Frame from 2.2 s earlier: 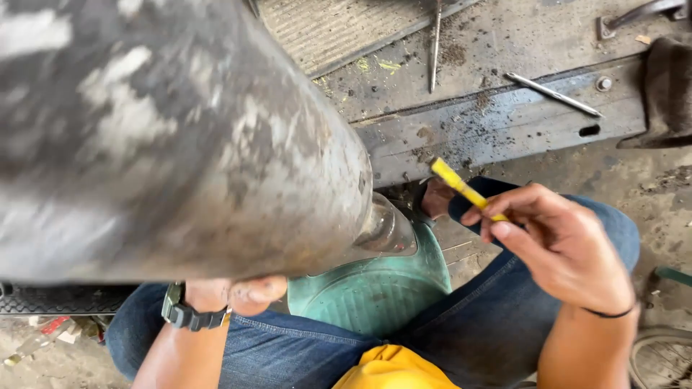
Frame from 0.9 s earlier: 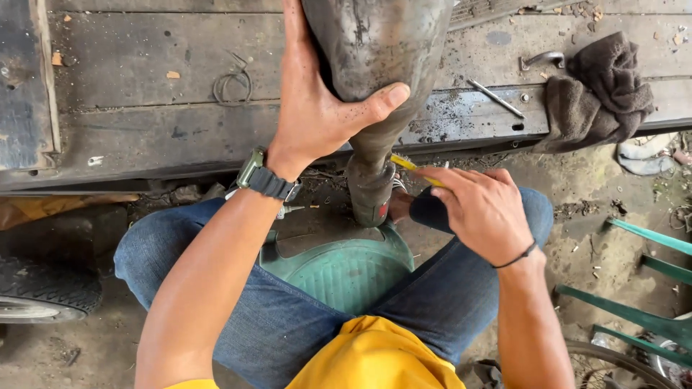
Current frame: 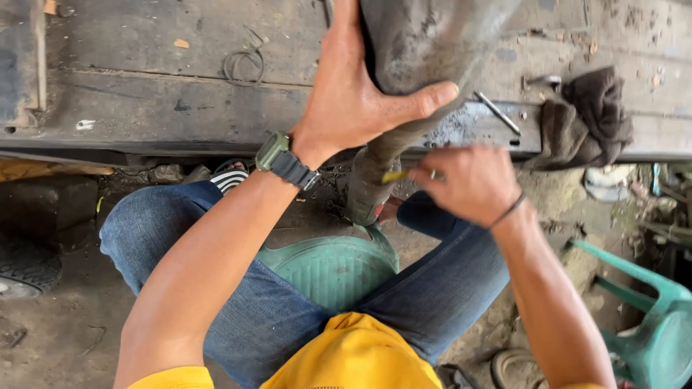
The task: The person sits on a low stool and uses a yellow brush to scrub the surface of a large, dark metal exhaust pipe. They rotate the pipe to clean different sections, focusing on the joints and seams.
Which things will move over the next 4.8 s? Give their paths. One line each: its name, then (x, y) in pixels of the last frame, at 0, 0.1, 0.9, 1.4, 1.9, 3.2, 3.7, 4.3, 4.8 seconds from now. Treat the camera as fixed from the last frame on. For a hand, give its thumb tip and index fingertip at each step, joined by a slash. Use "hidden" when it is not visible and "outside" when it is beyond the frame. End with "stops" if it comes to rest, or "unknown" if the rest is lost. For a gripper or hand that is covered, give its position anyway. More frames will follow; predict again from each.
large dark metal exhaust pipe: (422, 59) (430, 53) (481, 34) (491, 35) (504, 41) (494, 37) stops
yellow-handled brush: (419, 174) (401, 191) (389, 179) (419, 182) (400, 183) (414, 171) (415, 176) (423, 176) (417, 174)
left hand: (451, 83)/outside (456, 84)/outside (498, 88)/outside (517, 88)/outside stops
right hand: (409, 171)/(419, 171) (397, 190)/(411, 189) (398, 182)/(408, 189) (415, 186)/(423, 187) (405, 184)/(412, 191) (405, 182)/(408, 189) (414, 181)/(408, 189) (413, 187)/(415, 193) (415, 180)/(413, 185)

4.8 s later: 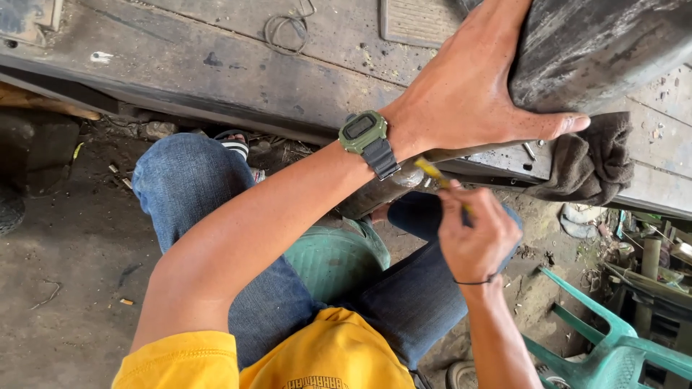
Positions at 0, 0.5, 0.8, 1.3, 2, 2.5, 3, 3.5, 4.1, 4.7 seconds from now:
yellow-handled brush: (446, 185) (416, 191) (441, 189) (427, 185) (425, 189) (422, 188) (417, 186) (437, 192) (442, 195) (444, 182)
left hand: (585, 122)/outside (586, 124)/outside (585, 121)/outside (586, 124)/outside (586, 124)/outside (584, 121)/outside (583, 125)/(575, 22) (584, 124)/outside (583, 124)/outside (585, 125)/outside
right hand: (442, 190)/(439, 195) (434, 191)/(438, 200) (435, 195)/(437, 199) (431, 189)/(437, 195) (424, 189)/(430, 192) (422, 190)/(427, 191) (423, 188)/(431, 195) (426, 192)/(434, 196) (429, 196)/(437, 202) (434, 187)/(441, 196)

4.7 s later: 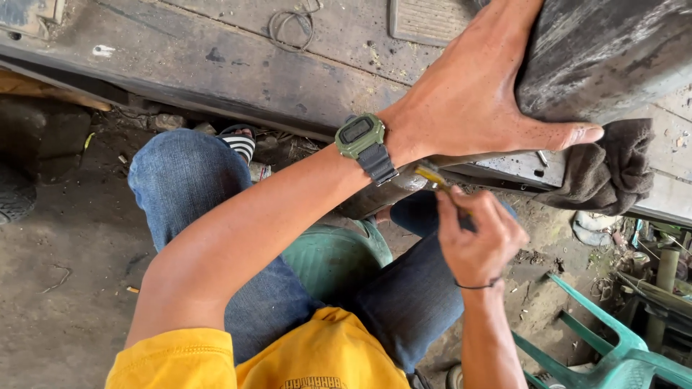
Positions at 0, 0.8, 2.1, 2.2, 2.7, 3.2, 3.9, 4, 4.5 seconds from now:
large dark metal exhaust pipe: (584, 70) (586, 69) (588, 58) (591, 57) (592, 57) (590, 54) (592, 60) stops
yellow-handled brush: (446, 186) (421, 198) (424, 187) (425, 193) (427, 192) (434, 186) (434, 189) (429, 190) (425, 183)
right hand: (435, 191)/(442, 201) (422, 199)/(429, 211) (440, 193)/(435, 196) (434, 194)/(428, 196) (436, 194)/(431, 197) (437, 192)/(429, 198) (432, 196)/(430, 199) (436, 192)/(433, 199) (438, 191)/(434, 199)

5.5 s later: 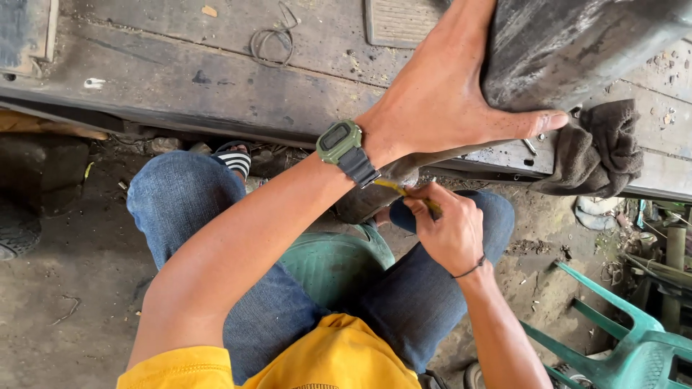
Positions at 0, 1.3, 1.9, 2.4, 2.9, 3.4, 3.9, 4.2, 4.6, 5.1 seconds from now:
large dark metal exhaust pipe: (551, 63) (522, 86) (480, 76) (471, 59) (475, 66) (481, 70) (496, 55) (507, 66) (533, 67) (559, 68)
yellow-handled brush: (405, 192) (417, 196) (445, 182) (426, 186) (407, 188) (465, 177) (470, 199) (435, 187) (413, 185) (409, 186)
left hand: (560, 119)/outside (539, 115)/(512, 13) (491, 107)/outside (468, 102)/outside (474, 103)/outside (483, 114)/outside (492, 130)/outside (502, 133)/outside (531, 125)/outside (564, 121)/outside
right hand: (419, 194)/(415, 198) (439, 203)/(434, 201) (453, 188)/(447, 186) (436, 187)/(442, 189) (426, 188)/(430, 188) (465, 182)/(466, 184) (489, 208)/(480, 198) (454, 196)/(446, 184) (435, 194)/(429, 197) (433, 188)/(426, 196)

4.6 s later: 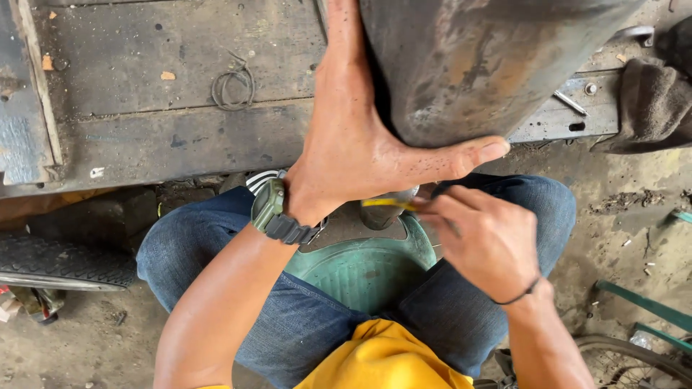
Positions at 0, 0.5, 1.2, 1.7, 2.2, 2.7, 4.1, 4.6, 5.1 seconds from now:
large dark metal exhaust pipe: (476, 73) (504, 75) (519, 74) (520, 74) (514, 78) (516, 78) (514, 77) (536, 64) (592, 84)
yellow-handled brush: (403, 204) (396, 210) (401, 212) (421, 198) (413, 198) (428, 196) (628, 150) (599, 103) (633, 137)
left hand: (497, 145)/outside (532, 142)/outside (539, 139)/outside (538, 142)/outside (535, 143)/outside (535, 143)/outside (526, 148)/outside (386, 241)/(358, 180) (380, 235)/(357, 179)
right hand: (430, 212)/(425, 215) (423, 208)/(417, 218) (428, 211)/(414, 222) (425, 202)/(429, 218) (426, 205)/(426, 219) (438, 205)/(435, 215) (572, 157)/(586, 95) (553, 117)/(593, 79) (631, 138)/(621, 108)

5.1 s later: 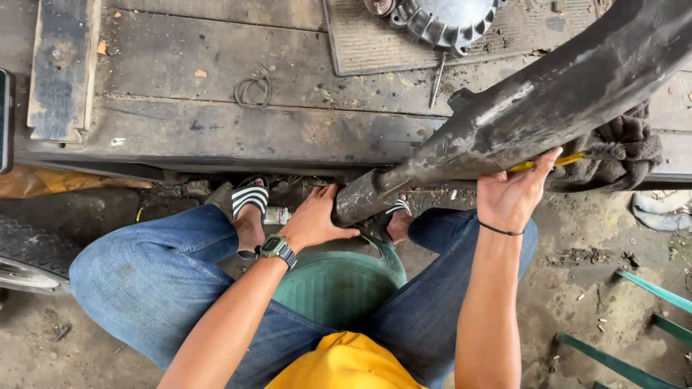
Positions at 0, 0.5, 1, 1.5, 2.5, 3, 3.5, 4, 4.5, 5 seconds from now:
large dark metal exhaust pipe: (524, 119) (516, 115) (510, 109) (511, 91) (501, 82) (490, 89) (497, 103) (490, 112) (483, 116) (476, 118)
yellow-handled brush: (557, 162) (550, 155) (537, 150) (530, 145) (426, 146) (426, 146) (430, 167) (429, 166) (419, 129) (424, 156)
left hand: (358, 236)/(342, 187) (360, 239)/(340, 204) (344, 235)/(312, 196) (338, 179)/(314, 122) (329, 173)/(317, 115) (341, 182)/(323, 127) (335, 188)/(335, 134) (344, 182)/(345, 128) stops
right hand: (554, 160)/(548, 143) (550, 141)/(531, 144) (525, 130)/(515, 135) (512, 124)/(508, 121) (439, 172)/(441, 149) (435, 171)/(435, 142) (438, 192)/(434, 166) (436, 187)/(433, 155) (435, 165)/(428, 133) (437, 178)/(428, 148)

